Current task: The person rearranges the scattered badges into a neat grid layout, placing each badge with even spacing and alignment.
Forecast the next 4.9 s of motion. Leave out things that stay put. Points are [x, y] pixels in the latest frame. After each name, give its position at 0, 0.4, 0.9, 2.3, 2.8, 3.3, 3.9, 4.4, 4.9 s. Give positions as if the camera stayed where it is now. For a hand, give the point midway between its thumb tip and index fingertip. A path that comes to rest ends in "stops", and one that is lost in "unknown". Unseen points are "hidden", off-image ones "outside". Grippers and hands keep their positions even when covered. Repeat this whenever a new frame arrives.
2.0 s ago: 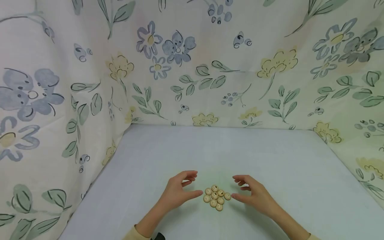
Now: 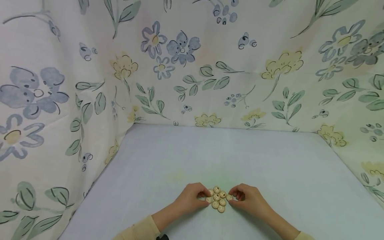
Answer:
round wooden badge: [229, 197] [230, 196] [225, 184] [200, 141] [198, 137] stops
right hand: [229, 200] [230, 198] [225, 186] [200, 143] [200, 138] [200, 138] [200, 139] [206, 138] [219, 150]

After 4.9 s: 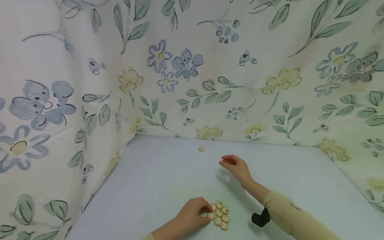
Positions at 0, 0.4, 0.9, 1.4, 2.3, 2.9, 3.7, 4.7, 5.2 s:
round wooden badge: [224, 226] [224, 226] [224, 226] [224, 226] [225, 225] [226, 226] [226, 224] [228, 195] [227, 180]
right hand: [221, 161] [226, 184] [230, 205] [226, 223] [223, 228] [223, 230] [224, 228] [227, 198] [226, 182]

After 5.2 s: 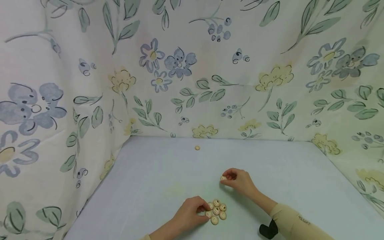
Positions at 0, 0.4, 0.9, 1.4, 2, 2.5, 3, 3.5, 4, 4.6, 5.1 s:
round wooden badge: [223, 179] [221, 168] [218, 155] [217, 151] stops
right hand: [223, 180] [220, 169] [218, 157] [218, 152] [217, 150] [217, 150] [217, 151] [220, 152] [222, 161] [227, 179] [228, 190]

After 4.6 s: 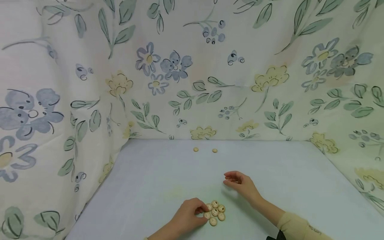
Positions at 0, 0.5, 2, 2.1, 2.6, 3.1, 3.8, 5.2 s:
round wooden badge: [221, 217] [221, 217] [221, 215] [221, 215] [221, 215] [222, 214] [225, 204] [233, 169]
right hand: [225, 179] [226, 190] [220, 216] [220, 216] [220, 216] [220, 216] [224, 206] [232, 170]

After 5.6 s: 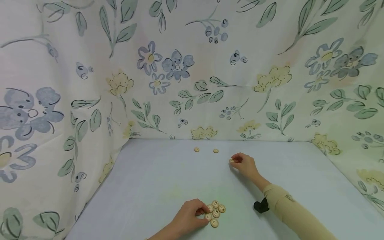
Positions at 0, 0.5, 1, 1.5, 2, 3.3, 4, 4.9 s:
round wooden badge: [232, 161] [233, 153] stops
right hand: [232, 162] [233, 153] [234, 152] [233, 152] [233, 152] [236, 157] [229, 181] [221, 207]

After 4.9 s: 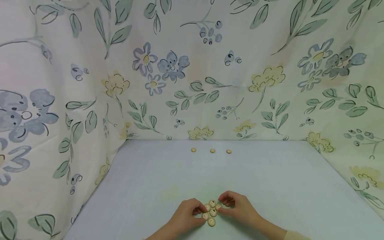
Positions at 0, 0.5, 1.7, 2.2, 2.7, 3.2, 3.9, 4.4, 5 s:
round wooden badge with dark mark: [218, 207] [218, 208] [218, 208] [219, 207] [218, 207] [217, 197] [206, 181] [197, 171] [193, 165]
right hand: [218, 206] [217, 210] [216, 209] [217, 209] [217, 208] [216, 198] [205, 183] [197, 172] [192, 166]

